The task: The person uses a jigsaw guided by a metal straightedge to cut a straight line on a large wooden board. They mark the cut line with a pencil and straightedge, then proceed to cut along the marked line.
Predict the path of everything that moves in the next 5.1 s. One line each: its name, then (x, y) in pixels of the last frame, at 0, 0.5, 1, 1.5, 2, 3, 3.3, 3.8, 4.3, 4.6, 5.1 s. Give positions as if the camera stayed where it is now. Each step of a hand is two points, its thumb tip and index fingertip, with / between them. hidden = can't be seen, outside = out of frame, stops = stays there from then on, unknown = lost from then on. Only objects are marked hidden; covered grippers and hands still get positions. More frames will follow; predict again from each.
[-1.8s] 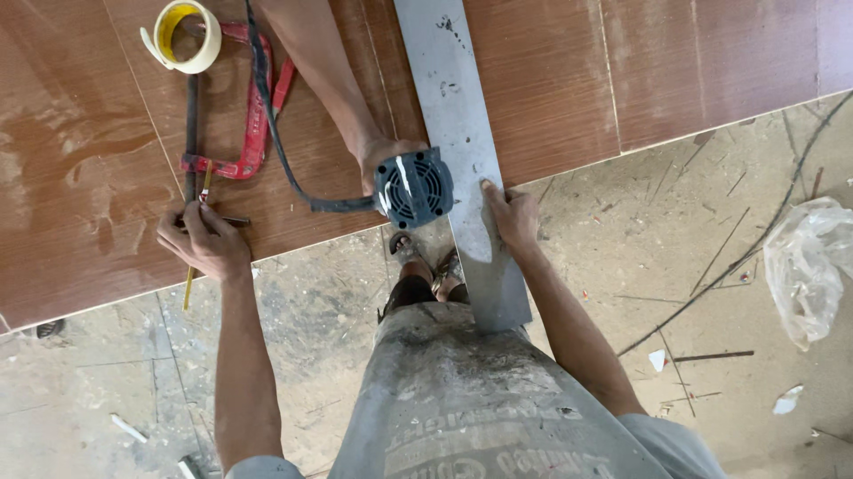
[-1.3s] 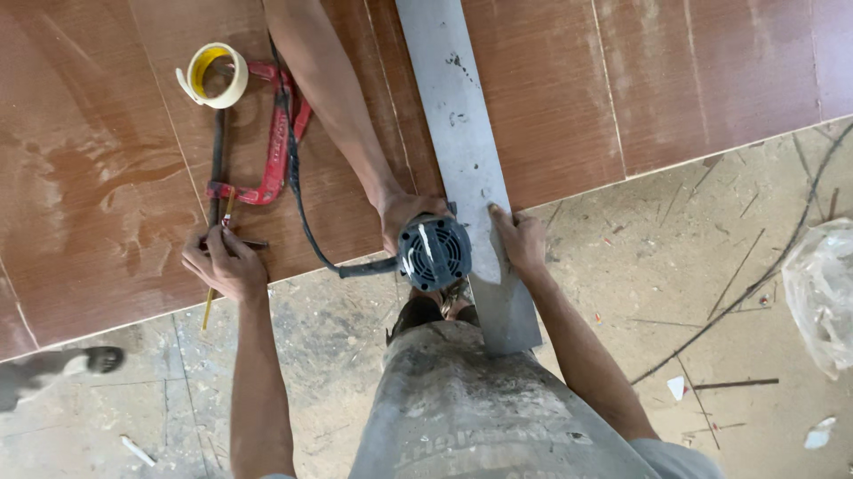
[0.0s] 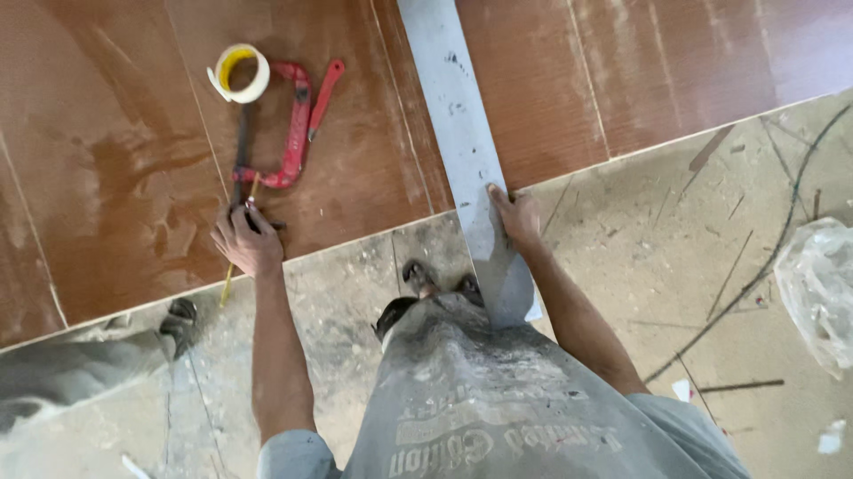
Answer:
long gray metal straightedge: (462, 126) (448, 85) (446, 81) (459, 149) (462, 156) (453, 123) (458, 121) (455, 134) (463, 152) (465, 150) (462, 156)
thin yellow marking stick: (241, 239) (249, 227) (295, 208) (367, 201) (372, 199) (329, 209) (193, 232) (203, 236) (206, 241) stops
left hand: (252, 207)/(245, 208) (267, 193)/(260, 193) (321, 194)/(316, 183) (390, 193)/(394, 185) (398, 197)/(405, 188) (348, 199)/(352, 186) (203, 197)/(201, 195) (215, 204)/(210, 205) (216, 212)/(212, 213) stops
right hand: (491, 188)/(501, 205) (492, 175)/(496, 194) (491, 174)/(502, 191) (482, 183)/(484, 196) (483, 189)/(485, 201) (485, 188)/(488, 201) (486, 189)/(490, 207) (486, 194)/(488, 212) (490, 199)/(495, 221) stops

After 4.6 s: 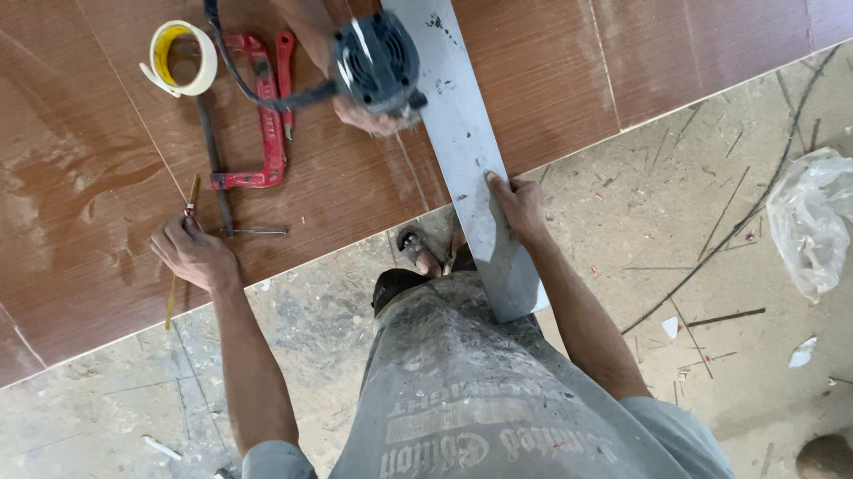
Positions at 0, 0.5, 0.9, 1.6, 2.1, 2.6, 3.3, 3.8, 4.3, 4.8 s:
long gray metal straightedge: (462, 133) (456, 138) (456, 136) (449, 154) (429, 150) (466, 133) (239, 171) stops
thin yellow marking stick: (181, 253) (182, 253) (181, 253) (185, 243) (227, 213) (275, 203) (226, 100) (214, 80) (219, 45) (207, 56)
red C-clamp: (245, 120) (245, 120) (245, 120) (245, 120) (239, 106) (302, 87) (323, 109) (337, 96) (341, 112) (582, 60)
roll of masking tape with yellow core: (181, 57) (181, 57) (181, 57) (181, 57) (181, 57) (181, 57) (198, 40) (157, 55) (173, 23) (165, 15)
red utility knife: (285, 80) (285, 80) (285, 80) (285, 80) (285, 80) (285, 80) (285, 80) (285, 55) hidden hidden
left hand: (189, 219)/(184, 220) (189, 223)/(184, 225) (187, 221)/(184, 223) (189, 205)/(184, 203) (258, 161)/(212, 169) (305, 155)/(291, 165) (248, 67)/(229, 53) (237, 63)/(197, 30) (222, 20)/(213, 4) (218, 18)/(209, 2)
right hand: (491, 176)/(496, 197) (492, 178)/(498, 203) (492, 178)/(498, 205) (493, 167)/(496, 185) (485, 141)/(488, 153) (477, 149)/(475, 161) (397, 128)/(422, 105) (333, 96)/(367, 39) (345, 95)/(360, 68) (607, 16)/(629, 4)

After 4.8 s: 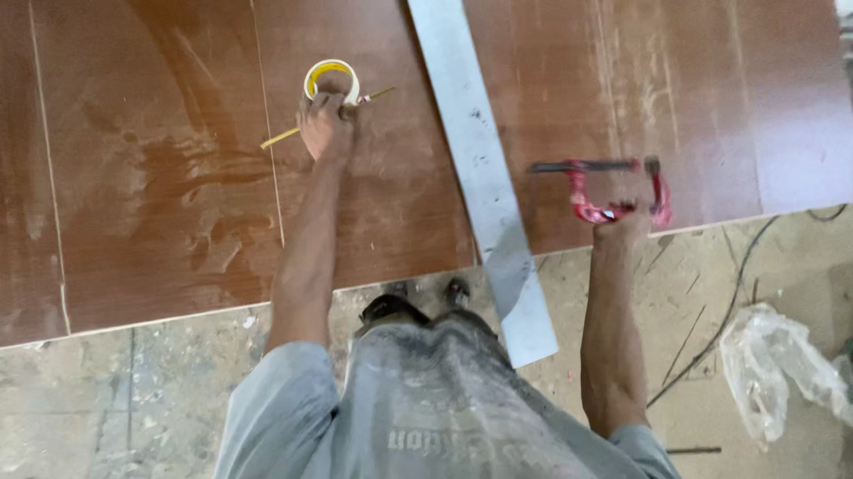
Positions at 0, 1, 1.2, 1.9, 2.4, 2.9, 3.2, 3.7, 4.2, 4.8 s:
long gray metal straightedge: (481, 166) (481, 166) (481, 166) (310, 197) (215, 294) (207, 303) (225, 296) (228, 295) (205, 282) (265, 244)
thin yellow marking stick: (328, 117) (441, 282) (431, 325) (286, 293) (246, 262) (253, 272) (259, 268) (260, 266) (257, 269) (256, 272)
roll of masking tape with yellow core: (332, 84) (531, 154) stops
left hand: (349, 94)/(347, 83) (459, 287)/(444, 266) (427, 334)/(426, 328) (296, 304)/(291, 289) (259, 263)/(263, 253) (276, 269)/(276, 265) (280, 266)/(284, 262) (280, 267)/(286, 261) (276, 271)/(284, 264) (273, 279)/(284, 266)
right hand: (635, 166)/(648, 162) (605, 228)/(601, 233) (501, 260)/(500, 254) (484, 240)/(486, 234) (405, 277)/(411, 280) (388, 272)/(386, 278) (393, 271)/(394, 275) (389, 269)/(393, 282) (388, 273)/(393, 284) (388, 278)/(395, 293)

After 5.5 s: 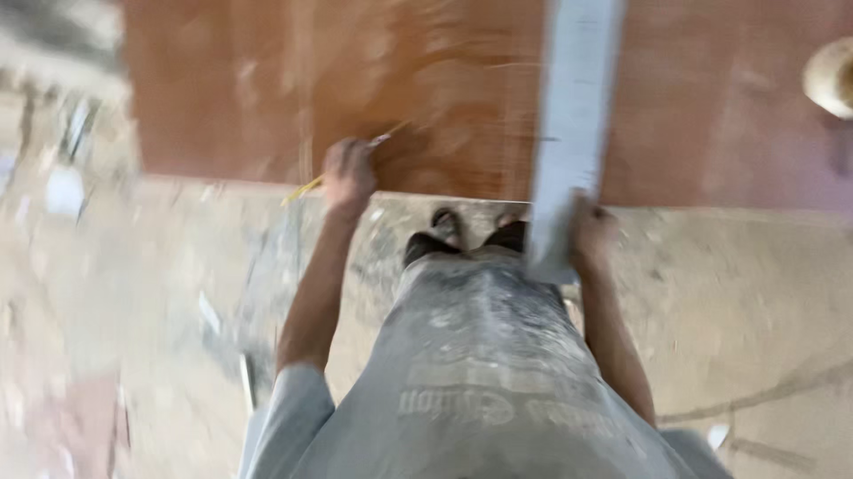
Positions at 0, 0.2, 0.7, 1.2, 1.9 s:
long gray metal straightedge: (574, 120) (593, 108) (593, 116) (583, 124) (575, 120)
thin yellow marking stick: (346, 164) (353, 243) (372, 236) (388, 250) (380, 239)
left hand: (365, 158)/(366, 149) (402, 223)/(398, 216) (369, 238)/(375, 244) (389, 243)/(395, 251) (386, 230)/(391, 240)
right hand: (582, 199)/(575, 223) (593, 188)/(587, 195) (597, 192)/(591, 196) (589, 197)/(583, 212) (582, 200)/(577, 223)

